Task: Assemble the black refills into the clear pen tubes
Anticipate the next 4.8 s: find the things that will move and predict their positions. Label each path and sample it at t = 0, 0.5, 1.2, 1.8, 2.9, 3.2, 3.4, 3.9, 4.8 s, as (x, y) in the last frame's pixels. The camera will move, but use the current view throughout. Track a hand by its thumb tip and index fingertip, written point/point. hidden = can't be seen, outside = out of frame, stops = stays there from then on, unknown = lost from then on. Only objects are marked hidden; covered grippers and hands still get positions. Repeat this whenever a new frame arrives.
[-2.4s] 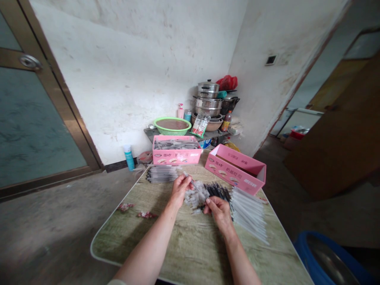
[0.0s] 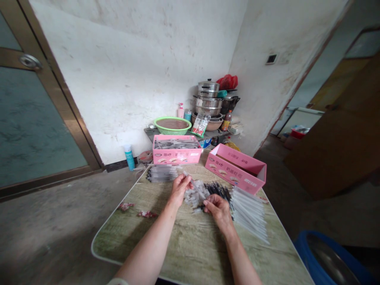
clear pen tube: (190, 180) (190, 180) (184, 177) (185, 178) (189, 178) (201, 189) (202, 192) (202, 192) (215, 192)
left hand: (191, 177)/(191, 179) (191, 176)/(190, 179) (186, 174)/(185, 178) (187, 175)/(186, 178) (192, 178)/(192, 178) (200, 185)/(202, 186) (198, 182)/(201, 183) (200, 184)/(200, 188) (201, 188)/(203, 183)
right hand: (204, 200)/(206, 205) (206, 198)/(205, 208) (211, 199)/(212, 205) (210, 200)/(208, 202) (226, 198)/(228, 200) (209, 198)/(207, 210) (208, 199)/(201, 206) (204, 200)/(204, 208) (218, 194)/(216, 191)

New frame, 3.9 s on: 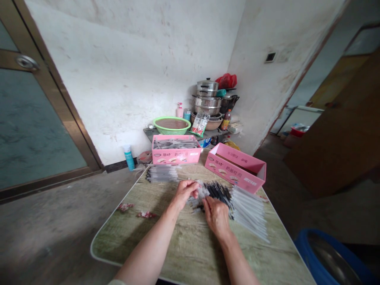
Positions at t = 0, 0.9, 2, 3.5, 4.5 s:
clear pen tube: (201, 192) (215, 192) (249, 195) hidden hidden
clear pen tube: hidden hidden (173, 181) (187, 178) (191, 179)
left hand: (200, 184)/(200, 187) (200, 188)/(203, 183) (170, 184)/(175, 180) (187, 174)/(185, 173) (197, 182)/(196, 185)
right hand: (204, 199)/(204, 208) (218, 194)/(216, 190) (236, 197)/(236, 197) (207, 199)/(202, 210) (208, 198)/(203, 206)

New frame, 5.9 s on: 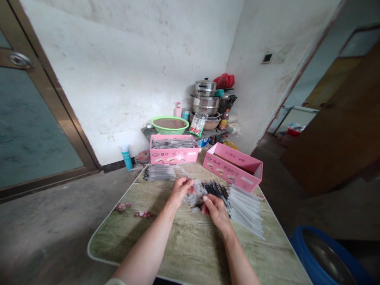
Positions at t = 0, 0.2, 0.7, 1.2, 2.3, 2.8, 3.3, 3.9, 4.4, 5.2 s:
clear pen tube: (189, 178) (189, 178) (184, 181) (187, 177) (200, 190) (200, 191) (201, 192) (206, 206) (200, 194) (202, 199)
left hand: (195, 181)/(193, 184) (195, 181)/(193, 184) (188, 176)/(186, 179) (194, 179)/(193, 182) (194, 181)/(197, 178) (198, 183)/(197, 187) (199, 183)/(198, 186) (200, 186)/(201, 189) (199, 183)/(198, 186) (200, 185)/(202, 187)
right hand: (203, 198)/(202, 205) (201, 200)/(205, 205) (209, 200)/(210, 203) (205, 199)/(207, 209) (206, 199)/(206, 208) (202, 199)/(203, 208) (203, 198)/(200, 207) (204, 198)/(197, 208) (199, 197)/(198, 207) (203, 195)/(196, 204)

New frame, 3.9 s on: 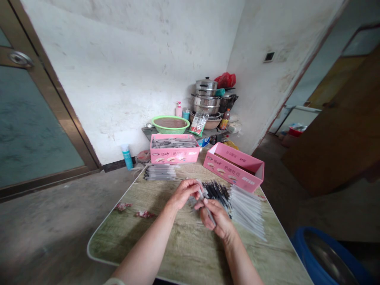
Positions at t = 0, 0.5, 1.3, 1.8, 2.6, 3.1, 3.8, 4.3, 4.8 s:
clear pen tube: (207, 207) (200, 195) (203, 199) (203, 194) (203, 192) (210, 191) (249, 194) stops
left hand: (201, 186)/(202, 189) (199, 183)/(198, 186) (201, 185)/(202, 187) (202, 185)/(204, 188) (201, 183)/(202, 186) (196, 182)/(195, 178) (196, 192)/(201, 189) (174, 180)/(175, 176) (171, 183)/(173, 180)
right hand: (205, 198)/(197, 208) (199, 197)/(199, 207) (204, 195)/(196, 204) (202, 195)/(200, 204) (202, 195)/(199, 203) (211, 194)/(209, 193) (241, 199)/(240, 196) (241, 199)/(239, 195) (240, 197)/(237, 193)

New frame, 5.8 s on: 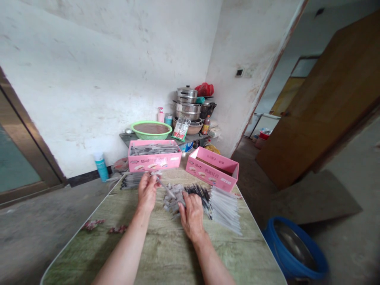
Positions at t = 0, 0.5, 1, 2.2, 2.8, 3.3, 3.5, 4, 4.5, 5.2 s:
clear pen tube: (153, 179) (173, 183) (171, 183) (171, 182) (171, 182) (171, 183) (168, 184) (166, 182) (172, 184) (181, 190)
left hand: (157, 176)/(156, 175) (176, 186)/(177, 186) (176, 185)/(176, 187) (175, 185)/(175, 187) (176, 185)/(176, 187) (174, 184)/(174, 187) (172, 183)/(172, 185) (172, 183)/(172, 185) (175, 184)/(176, 185) (184, 193)/(184, 192)
right hand: (182, 204)/(181, 193) (185, 203)/(183, 209) (184, 202)/(183, 213) (186, 201)/(184, 212) (184, 202)/(184, 207) (185, 202)/(185, 206) (185, 202)/(186, 205) (197, 199)/(198, 201) (187, 202)/(186, 205) (191, 199)/(188, 206)

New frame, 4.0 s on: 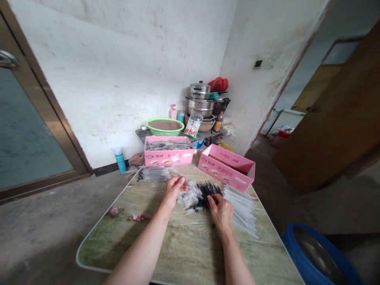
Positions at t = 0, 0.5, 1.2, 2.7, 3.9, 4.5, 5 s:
clear pen tube: (180, 177) (185, 180) (194, 186) (198, 200) (198, 197) (196, 194) (198, 199)
left hand: (186, 178)/(185, 180) (188, 180)/(189, 180) (197, 189)/(197, 188) (195, 187)/(198, 185) (196, 186)/(200, 187) (195, 185)/(194, 188) (196, 188)/(199, 190)
right hand: (210, 196)/(210, 199) (200, 198)/(198, 201) (205, 196)/(201, 203) (199, 197)/(193, 207) (200, 196)/(195, 206) (196, 198)/(195, 205) (201, 198)/(195, 208)

